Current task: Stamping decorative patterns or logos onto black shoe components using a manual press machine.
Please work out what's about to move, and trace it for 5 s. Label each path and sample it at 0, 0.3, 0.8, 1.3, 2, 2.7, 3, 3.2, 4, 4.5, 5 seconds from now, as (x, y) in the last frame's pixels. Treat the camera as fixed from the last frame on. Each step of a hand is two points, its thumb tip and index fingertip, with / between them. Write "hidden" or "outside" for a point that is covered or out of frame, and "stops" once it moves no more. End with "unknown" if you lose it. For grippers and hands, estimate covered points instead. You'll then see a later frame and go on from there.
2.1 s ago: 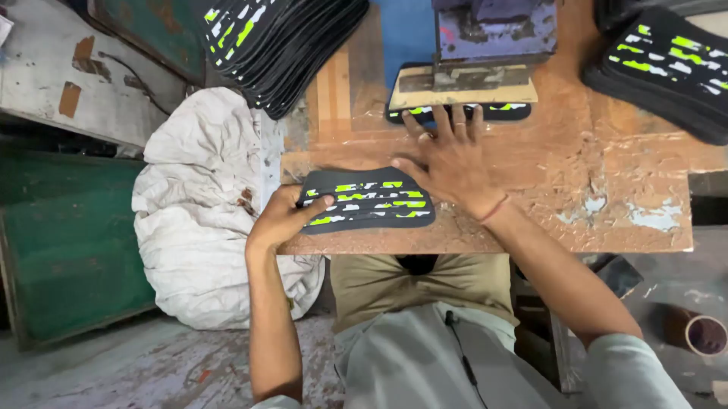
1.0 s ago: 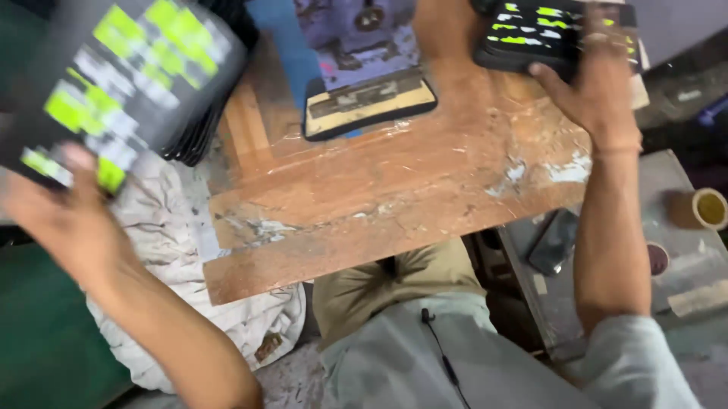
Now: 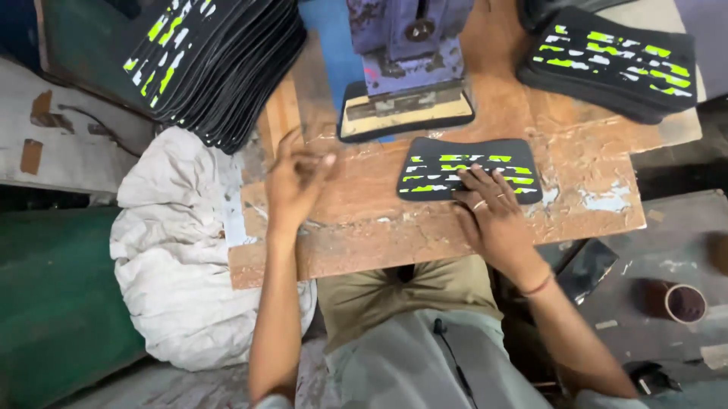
black shoe piece with green-white pattern: (407, 127) (406, 117) (406, 116) (324, 246) (327, 214) (224, 111) outside (137, 61) stops
black shoe piece with green-white pattern: (469, 170) (464, 167) (463, 171) (462, 116) (403, 119) (403, 119) (403, 119) (403, 119) (408, 116) (319, 223) (332, 220)
black shoe piece with green-white pattern: (612, 59) (612, 59) (612, 59) (612, 59) (612, 59) (612, 59) (525, 104) (463, 181) (460, 173) (472, 133) (399, 118)
left hand: (331, 159)/(298, 126) (351, 127)/(336, 98) (347, 129)/(336, 104) (291, 239)/(288, 239) (284, 214)/(288, 203) (179, 160)/(169, 158) (128, 50)/(60, 9) (234, 146)/(215, 132) (350, 130)/(325, 93) (274, 253)/(278, 234) (290, 222)/(289, 223)
right hand: (455, 209)/(457, 198) (446, 200)/(454, 188) (423, 227)/(429, 190) (403, 174)/(423, 121) (377, 199)/(379, 152) (539, 144)/(550, 106) (554, 131)/(547, 99) (450, 218)/(460, 174) (432, 201)/(446, 165) (416, 193)/(439, 138) (354, 176)/(356, 128)

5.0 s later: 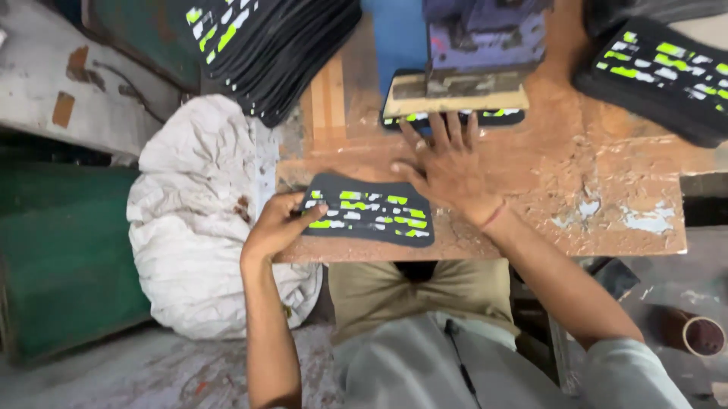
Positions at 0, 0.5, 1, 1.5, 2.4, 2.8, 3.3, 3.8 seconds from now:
black shoe piece with green-white pattern: (366, 211) (366, 208) (254, 36) (226, 8) stops
black shoe piece with green-white pattern: (453, 117) (455, 119) (455, 119) (455, 119) (452, 120) (349, 204) (354, 205) (356, 202)
black shoe piece with green-white pattern: (667, 66) (667, 66) (667, 66) (505, 178) (496, 179) (525, 127) (454, 116) (452, 118)
left hand: (325, 207)/(324, 208) (323, 210)/(327, 204) (201, 88)/(186, 63) (329, 155)/(319, 128) (397, 128)/(391, 100) (303, 221)/(305, 215) (317, 206)/(318, 204) (317, 204)/(319, 199)
right hand: (397, 169)/(407, 122) (444, 220)/(451, 178) (647, 107)/(718, 58) (469, 216)/(489, 173) (455, 218)/(472, 179) (447, 185)/(477, 131) (395, 173)/(407, 124) (442, 230)/(445, 188)

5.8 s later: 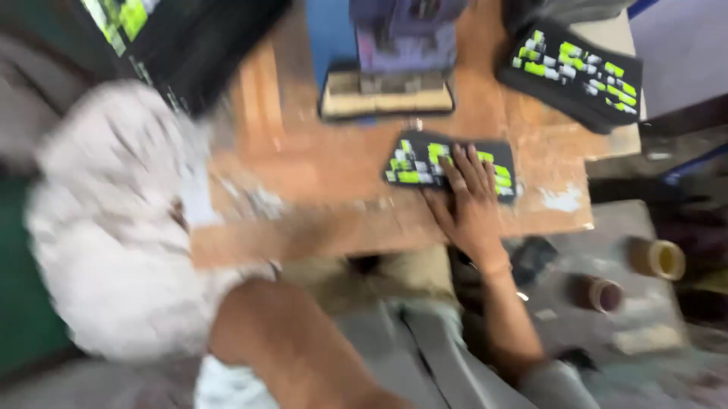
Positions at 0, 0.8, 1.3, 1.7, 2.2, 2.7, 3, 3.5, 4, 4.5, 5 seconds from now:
black shoe piece with green-white pattern: (387, 114) (391, 120) (389, 124) (295, 220) (295, 216) outside outside stops
black shoe piece with green-white pattern: (449, 166) (449, 184) (448, 187) (445, 129) (388, 116) (395, 118) stops
black shoe piece with green-white pattern: (574, 70) (574, 70) (574, 70) (574, 70) (574, 70) (574, 70) (574, 70) (589, 84) (472, 188) (538, 172) (437, 186)
left hand: outside/(368, 282) (336, 126)/(324, 90) (335, 132)/(332, 112) (243, 224)/(234, 232) (253, 210)/(253, 214) outside outside (214, 14)/outside (304, 183)/(292, 160) (315, 141)/(289, 99) (344, 121)/(342, 93)
right hand: (426, 194)/(447, 162) (421, 211)/(439, 177) (390, 238)/(410, 196) (378, 173)/(409, 122) (325, 159)/(338, 112) (382, 226)/(389, 185) (384, 228)/(392, 189) (551, 111)/(577, 79) (434, 220)/(447, 186) (506, 192)/(545, 180) (426, 223)/(435, 210)

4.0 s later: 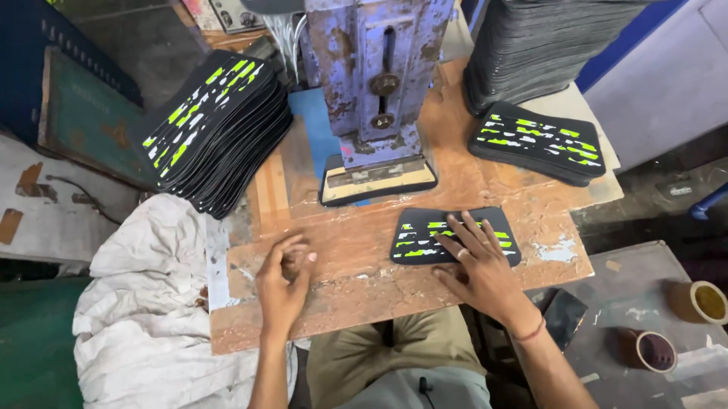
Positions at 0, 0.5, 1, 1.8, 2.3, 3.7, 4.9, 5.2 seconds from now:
black shoe piece with green-white pattern: (379, 194) (379, 194) (386, 180) (297, 267) (297, 266) (161, 150) stops
black shoe piece with green-white pattern: (455, 236) (523, 208) (431, 237) (373, 184) (376, 190) (376, 190) (312, 278) (317, 279)
black shoe piece with green-white pattern: hidden hidden (525, 224) (525, 224) (525, 224) (434, 239) (378, 188) (374, 193)
left hand: (311, 255)/(299, 237) (316, 217)/(290, 186) (343, 194)/(337, 170) (265, 286)/(265, 283) (263, 291)/(263, 285) (311, 248)/(304, 233) (273, 295)/(270, 297) (279, 289)/(274, 295)
right hand: (439, 270)/(444, 235) (506, 231)/(541, 212) (434, 273)/(439, 259) (329, 235)/(333, 189) (364, 279)/(364, 238) (394, 270)/(396, 242) (351, 233)/(357, 187) (332, 238)/(334, 194)

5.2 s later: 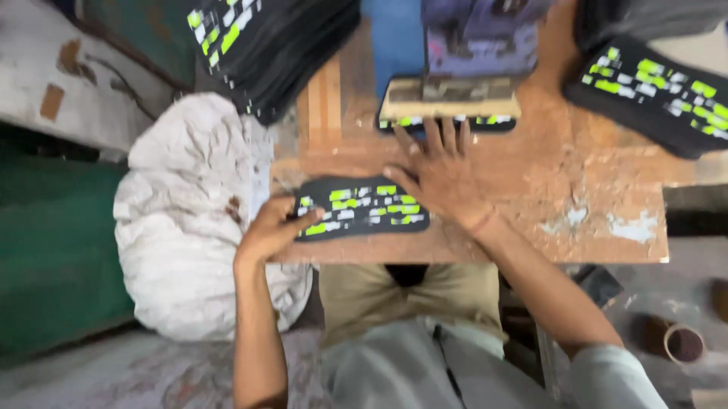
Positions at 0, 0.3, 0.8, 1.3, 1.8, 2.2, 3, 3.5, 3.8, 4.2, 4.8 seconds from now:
black shoe piece with green-white pattern: (362, 208) (357, 199) (331, 160) outside outside outside outside outside outside outside hidden
black shoe piece with green-white pattern: (447, 123) (445, 116) (445, 116) (445, 116) (445, 116) (445, 122) (350, 198) (347, 196) (348, 201) (282, 84) outside
black shoe piece with green-white pattern: (660, 91) (660, 91) (660, 91) (535, 167) (492, 181) (486, 187) (451, 112) (444, 121) stops
black shoe piece with green-white pattern: hidden hidden hidden (657, 82) (657, 82) (657, 82) (657, 82) (657, 82) (657, 82) (657, 82) (569, 160)
left hand: (320, 211)/(314, 216) (318, 204)/(318, 203) (281, 176)/(272, 166) (219, 68)/(177, 38) (347, 171)/(342, 147) (389, 122)/(366, 91) (313, 205)/(311, 210) (310, 205)/(312, 201) (312, 210)/(313, 207) (237, 119)/(225, 111) (343, 166)/(335, 143)
right hand: (387, 167)/(398, 117) (421, 213)/(429, 167) (459, 211)/(465, 176) (521, 198)/(536, 164) (447, 212)/(463, 177) (442, 217)/(456, 183) (393, 158)/(408, 108) (412, 204)/(418, 159) (422, 222)/(429, 183) (580, 123)/(645, 77) (557, 193)/(564, 188)

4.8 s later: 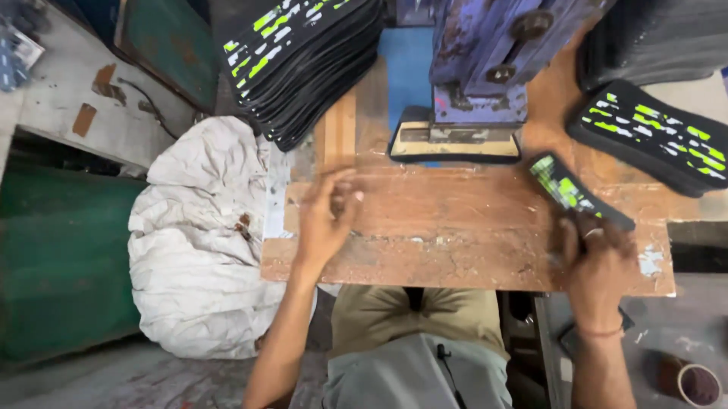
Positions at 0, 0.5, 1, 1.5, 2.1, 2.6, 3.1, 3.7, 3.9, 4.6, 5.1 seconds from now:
black shoe piece with green-white pattern: (455, 158) (455, 158) (459, 148) (337, 227) (354, 227) (356, 227) (353, 227) (234, 36) (271, 35) stops
black shoe piece with green-white pattern: (574, 195) (591, 198) (564, 196) (466, 198) (451, 146) (450, 145) (450, 149) (450, 149) (450, 149) (450, 149) (452, 143)
black shoe piece with green-white pattern: hidden hidden (600, 208) (600, 208) (600, 208) (600, 208) (600, 208) (577, 190) (590, 198) (525, 220) (527, 220)
left hand: (352, 195)/(346, 173) (375, 168)/(352, 135) (398, 146)/(390, 151) (283, 257)/(280, 256) (319, 221)/(321, 220) (321, 223)/(320, 221) (321, 223)/(320, 217) (234, 19)/outside (229, 89)/(183, 55) (377, 162)/(355, 130) (400, 150)/(396, 129)
right hand: (564, 227)/(570, 222) (583, 237)/(600, 221) (566, 236)/(574, 241) (418, 271)/(431, 216) (397, 191)/(409, 146) (385, 185)/(402, 144) (436, 256)/(441, 219) (560, 209)/(591, 191) (571, 218)/(599, 205) (482, 232)/(504, 221) (477, 246)/(495, 217)

